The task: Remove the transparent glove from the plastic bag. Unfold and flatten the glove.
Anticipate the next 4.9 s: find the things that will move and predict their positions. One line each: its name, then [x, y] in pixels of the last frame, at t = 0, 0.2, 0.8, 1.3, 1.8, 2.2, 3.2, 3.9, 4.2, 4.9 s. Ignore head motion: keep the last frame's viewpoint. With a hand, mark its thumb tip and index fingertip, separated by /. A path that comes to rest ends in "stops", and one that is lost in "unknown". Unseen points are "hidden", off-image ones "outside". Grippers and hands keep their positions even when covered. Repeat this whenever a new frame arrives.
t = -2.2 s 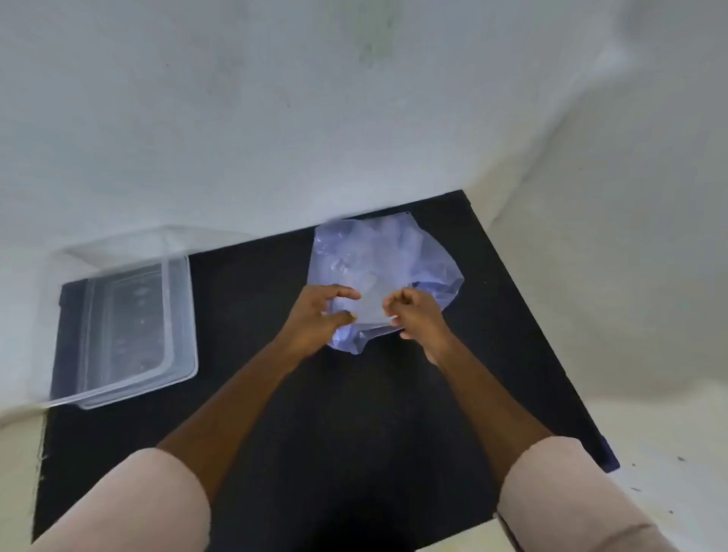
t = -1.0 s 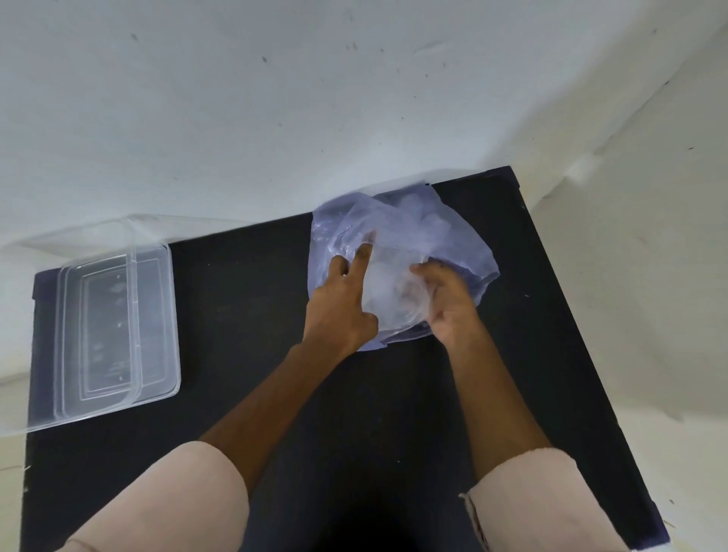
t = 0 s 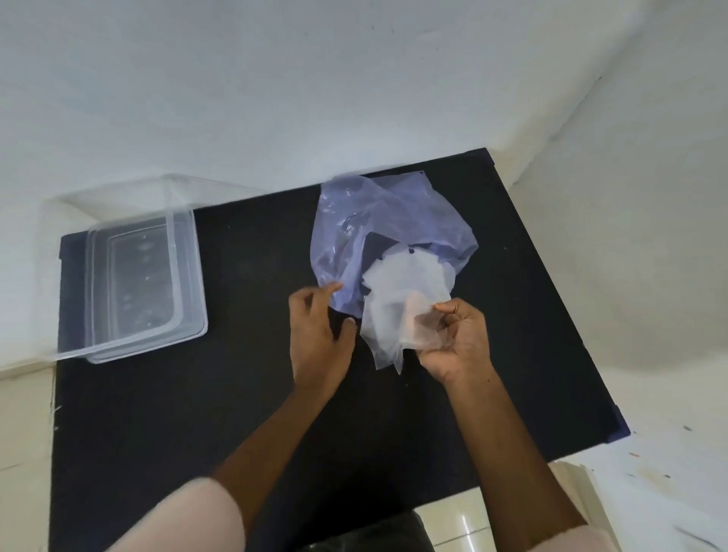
transparent plastic glove: [404, 302] [374, 360] [247, 540] [238, 512] [242, 518] [243, 516] [240, 516] [240, 516] [245, 515] [239, 523]
transparent plastic glove: [404, 302] [376, 357] [256, 532] [248, 506] [252, 512] stops
left hand: [349, 320]/[340, 288] [331, 396]/[369, 416] [164, 500]/[251, 465] [155, 489]/[188, 469] [225, 543]/outside [229, 545]/outside [218, 551]/outside [209, 548]/outside outside [232, 551]/outside
right hand: [430, 310]/[426, 294] [404, 361]/[399, 340] [316, 516]/[309, 495] [289, 505]/[290, 497] [276, 514]/[316, 462] outside/[268, 514] outside/[246, 519] outside/[249, 520] outside/[250, 524] outside/[251, 530]

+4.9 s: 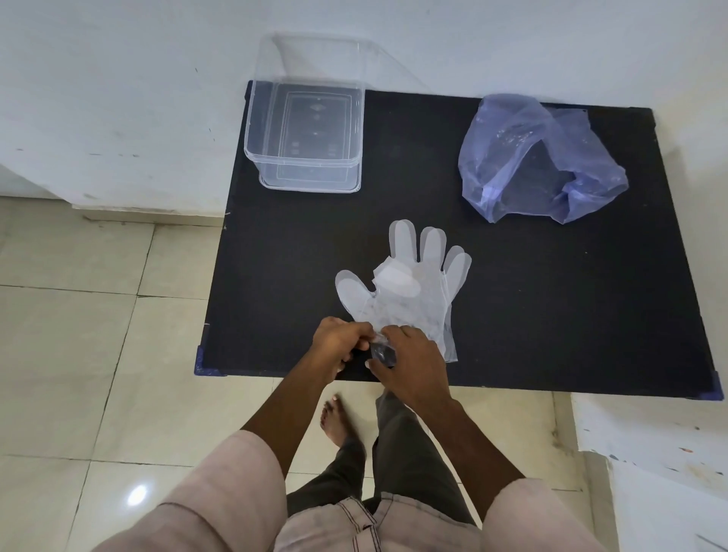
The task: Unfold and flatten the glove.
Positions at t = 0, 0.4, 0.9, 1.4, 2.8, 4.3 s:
transparent plastic glove: [407, 299] [403, 297] [405, 273] [406, 267] [411, 268] [437, 145]
transparent plastic glove: [409, 304] [409, 304] [411, 304] [417, 298] [420, 306] [418, 276]
left hand: [374, 334]/[370, 341] [369, 329]/[374, 339] [431, 369]/[415, 314] [422, 371]/[416, 317] [433, 376]/[436, 324] [436, 338]/[432, 312]
right hand: [368, 352]/[382, 332] [395, 320]/[400, 321] [420, 274]/[416, 275] [431, 269]/[428, 273] [439, 257]/[437, 262] [471, 94]/[462, 107]

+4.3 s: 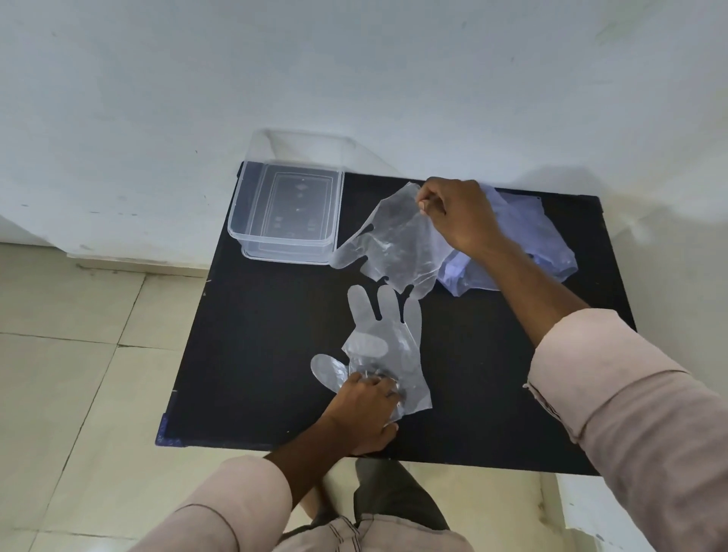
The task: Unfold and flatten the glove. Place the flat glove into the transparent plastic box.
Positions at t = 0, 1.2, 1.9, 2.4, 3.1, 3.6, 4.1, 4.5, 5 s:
transparent plastic glove: [400, 239] [407, 270] [393, 257] [391, 250] [396, 247] [355, 225] [330, 112] [323, 145] [319, 201]
left hand: [399, 420]/[398, 390] [384, 242]/[388, 242] [340, 227]/[340, 227] [297, 223]/[301, 230] [299, 197]/[309, 196] [281, 148]/[286, 145] [240, 5]/outside [239, 84]/[242, 92] [262, 166]/[262, 171]
right hand: [429, 200]/[422, 209] [410, 251]/[408, 251] [423, 289]/[433, 276] [421, 241]/[418, 253] [426, 209]/[422, 222] [376, 155]/[373, 157] [336, 10]/outside [313, 99]/[313, 106] [301, 179]/[302, 185]

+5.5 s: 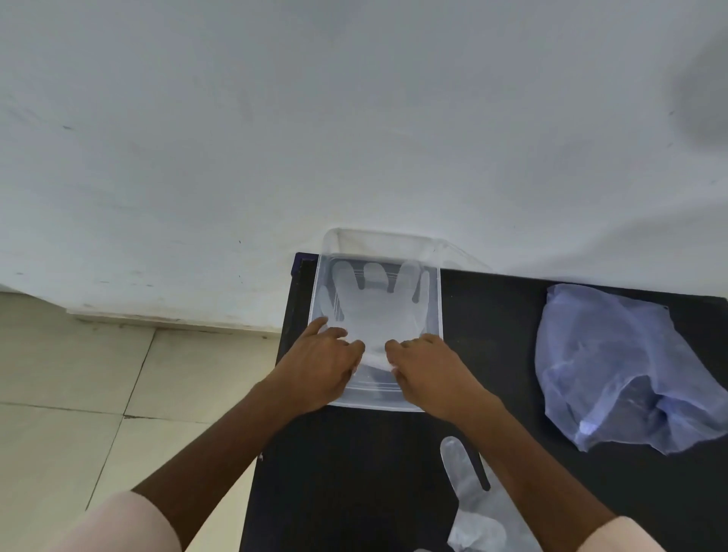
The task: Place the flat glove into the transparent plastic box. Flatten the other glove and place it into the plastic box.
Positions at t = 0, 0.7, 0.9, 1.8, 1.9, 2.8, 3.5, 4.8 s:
transparent plastic glove: [375, 315] [373, 326] [374, 327] [373, 348] stops
transparent plastic glove: [491, 526] [491, 526] [491, 526] [491, 526] [491, 526] [485, 536] [485, 520] outside
left hand: [356, 366]/[360, 351] [344, 382]/[356, 368] [347, 378]/[357, 359] [480, 435]/[487, 425] [506, 474]/[513, 463] outside outside outside
right hand: [394, 369]/[386, 348] [394, 387]/[374, 365] [391, 388]/[375, 370] [515, 424]/[504, 418] [546, 464]/[534, 457] outside outside outside

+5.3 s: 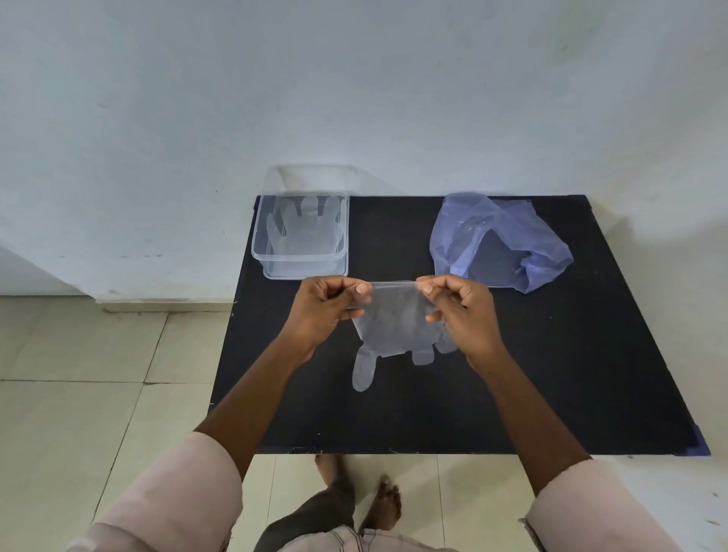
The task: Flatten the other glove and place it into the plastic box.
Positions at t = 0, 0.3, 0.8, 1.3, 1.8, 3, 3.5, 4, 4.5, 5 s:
transparent plastic glove: [396, 322] [396, 313] [355, 261] [286, 110] [289, 146] [304, 208] [292, 201] [302, 225] [296, 222] [296, 207]
left hand: [365, 284]/[371, 288] [366, 259]/[373, 270] [316, 194]/[322, 204] [252, 47]/[258, 52] [268, 151]/[270, 158] [293, 235]/[295, 231] [257, 171]/[262, 165] [247, 176]/[250, 171] [244, 174]/[246, 170] [258, 166]/[262, 160]
right hand: [428, 284]/[419, 284] [432, 270]/[424, 279] [384, 202]/[374, 208] [318, 59]/[305, 57] [310, 151]/[307, 160] [302, 226]/[306, 224] [290, 200]/[292, 201] [282, 215]/[281, 218] [281, 208]/[282, 208] [302, 246]/[301, 249]

